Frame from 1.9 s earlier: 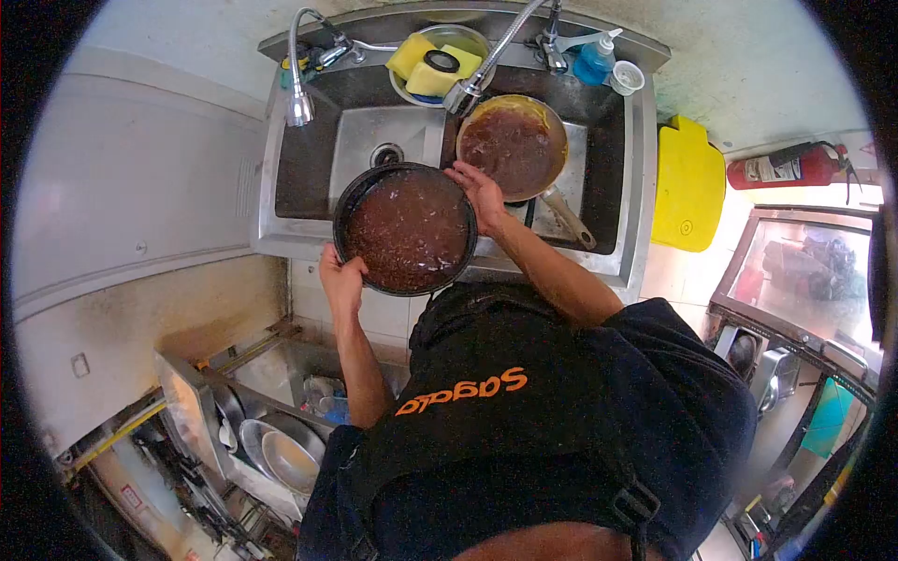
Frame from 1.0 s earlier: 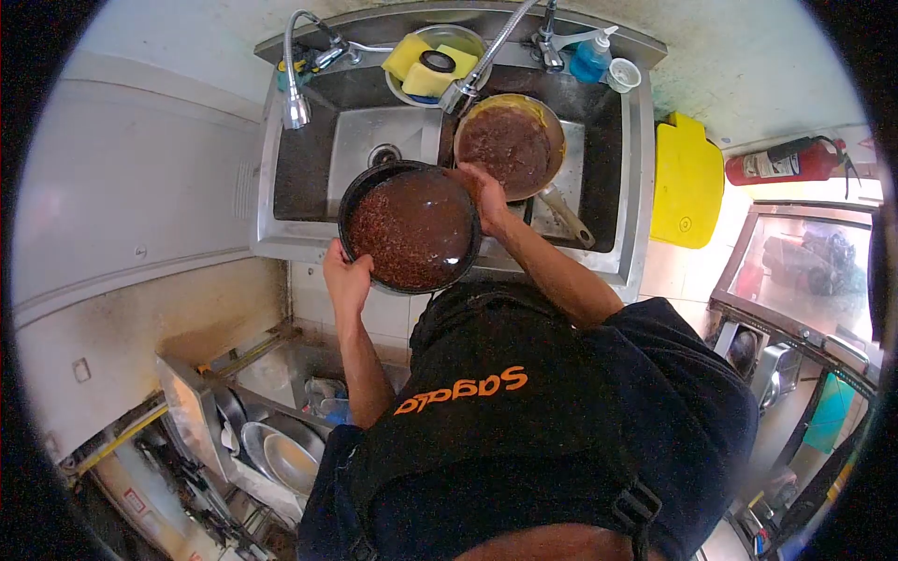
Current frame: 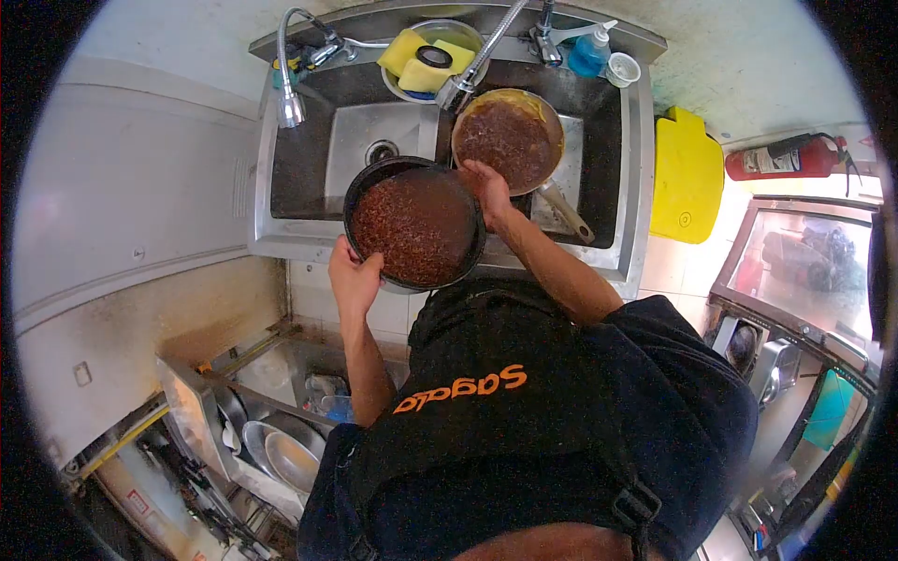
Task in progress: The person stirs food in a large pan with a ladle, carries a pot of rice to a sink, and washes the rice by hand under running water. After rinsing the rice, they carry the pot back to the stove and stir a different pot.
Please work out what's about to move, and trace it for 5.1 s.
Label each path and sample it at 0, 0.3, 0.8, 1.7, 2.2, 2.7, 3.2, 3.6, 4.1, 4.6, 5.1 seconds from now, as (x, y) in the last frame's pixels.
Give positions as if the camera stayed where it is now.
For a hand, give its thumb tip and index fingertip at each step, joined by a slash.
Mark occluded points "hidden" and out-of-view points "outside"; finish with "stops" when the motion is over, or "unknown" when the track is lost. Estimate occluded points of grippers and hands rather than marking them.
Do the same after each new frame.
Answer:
dark pot of red rice: (414, 224) (417, 223) (419, 223) (423, 222) (425, 221) (427, 220) (429, 220) (430, 219) (431, 218) (413, 247) (494, 426)
left hand: (376, 253)/(363, 252) (379, 253)/(365, 254) (385, 251)/(371, 251) (392, 252)/(378, 253) (396, 251)/(381, 252) (398, 249)/(384, 250) (403, 247)/(387, 248) (405, 247)/(391, 246) (409, 247)/(394, 249) (400, 305)/(392, 303) (517, 444)/(503, 448)
right hand: (475, 162)/(463, 167) (479, 162)/(469, 166) (482, 164)/(472, 163) (489, 164)/(474, 163) (492, 162)/(480, 162) (491, 163)/(479, 163) (490, 163)/(479, 163) (493, 165)/(485, 163) (493, 161)/(485, 162) (431, 181)/(428, 184) (459, 404)/(461, 386)

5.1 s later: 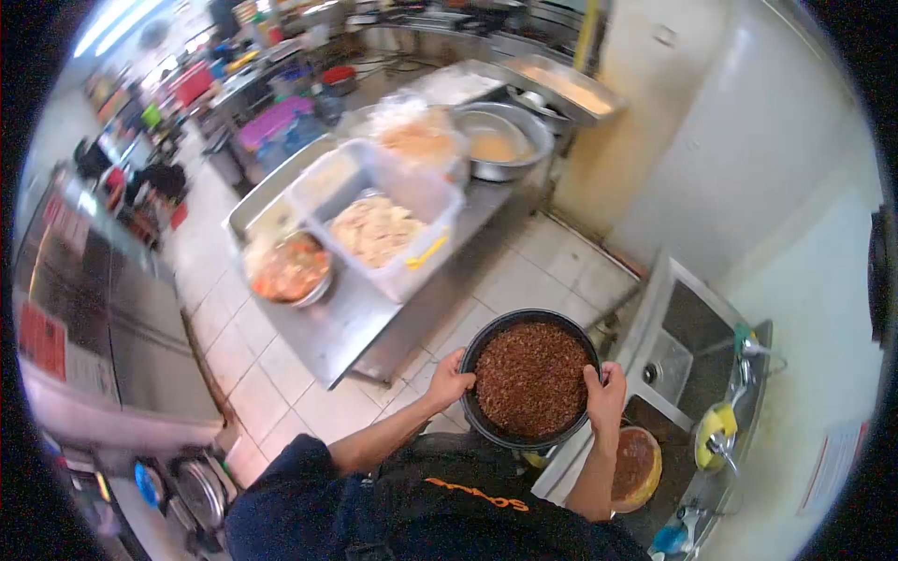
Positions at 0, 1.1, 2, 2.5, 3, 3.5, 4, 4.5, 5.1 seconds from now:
dark pot of red rice: (530, 379) (155, 342) (187, 185) (217, 124) (230, 86) (247, 80) stops
left hand: (473, 382)/(479, 367) (143, 367)/(139, 362) (167, 187)/(167, 193) (185, 235)/(183, 237) (188, 168)/(187, 169) (198, 153)/(198, 153) (192, 151)/(192, 152) (169, 177)/(170, 178) (164, 187)/(164, 187)
right hand: (590, 369)/(600, 378) (162, 316)/(164, 313) (198, 178)/(201, 178) (225, 121)/(226, 120) (235, 84)/(236, 83) (250, 80)/(255, 80) (225, 86)/(224, 88) (147, 99)/(146, 100) (146, 99)/(144, 102)

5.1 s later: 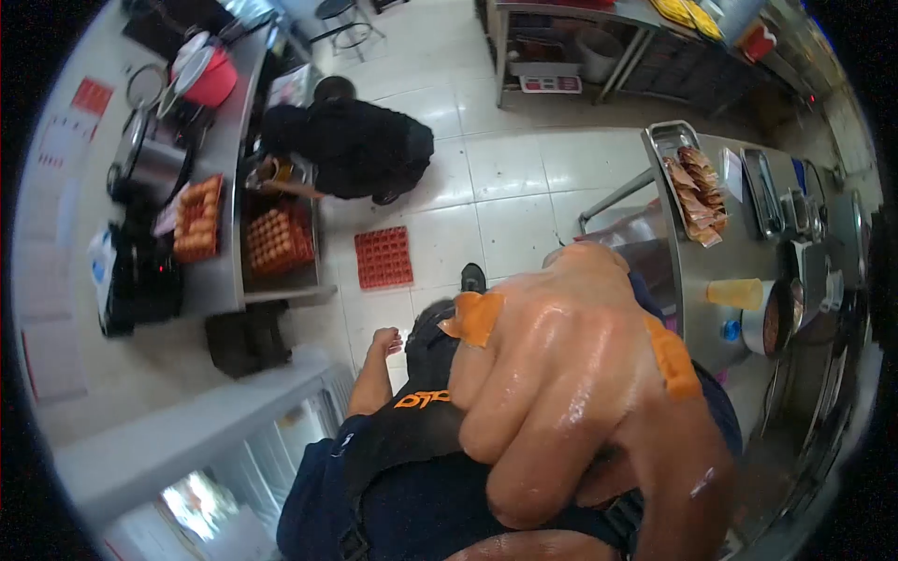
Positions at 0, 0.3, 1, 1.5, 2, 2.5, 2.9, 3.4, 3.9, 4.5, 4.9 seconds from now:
slotted metal spatula: hidden hidden hidden hidden hidden (845, 176) (845, 176) (849, 181) hidden hidden (867, 233)
left hand: (398, 329)/(399, 331) (407, 246)/(409, 250) (560, 49)/(557, 51) (685, 59)/(684, 61) (775, 91)/(774, 90) (803, 127)/(802, 127) (806, 134)/(805, 134) (809, 143)/(806, 144) (805, 161)/(805, 160) stops
right hand: (651, 482)/(569, 497) outside outside (723, 56)/(718, 60) (767, 102)/(764, 106) (823, 147)/(821, 147) (845, 179)/(845, 184) (847, 182)/(844, 184) (866, 200)/(865, 204) (868, 232)/(868, 235) (864, 239)/(863, 242)

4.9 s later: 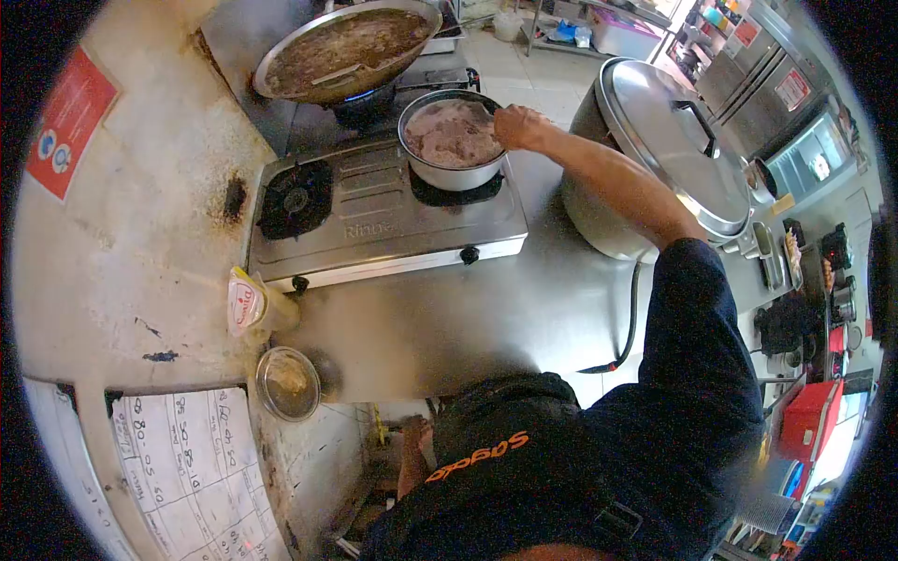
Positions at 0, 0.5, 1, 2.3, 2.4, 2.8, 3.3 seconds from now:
slotted metal spatula: (488, 129) (504, 122) (509, 117) (485, 127) (477, 134) (484, 131) (485, 90)
right hand: (500, 128)/(505, 126) (527, 121)/(534, 130) (536, 120)/(538, 130) (503, 113)/(503, 111) (499, 122)/(497, 116) (514, 114)/(512, 111) (522, 79)/(526, 80)

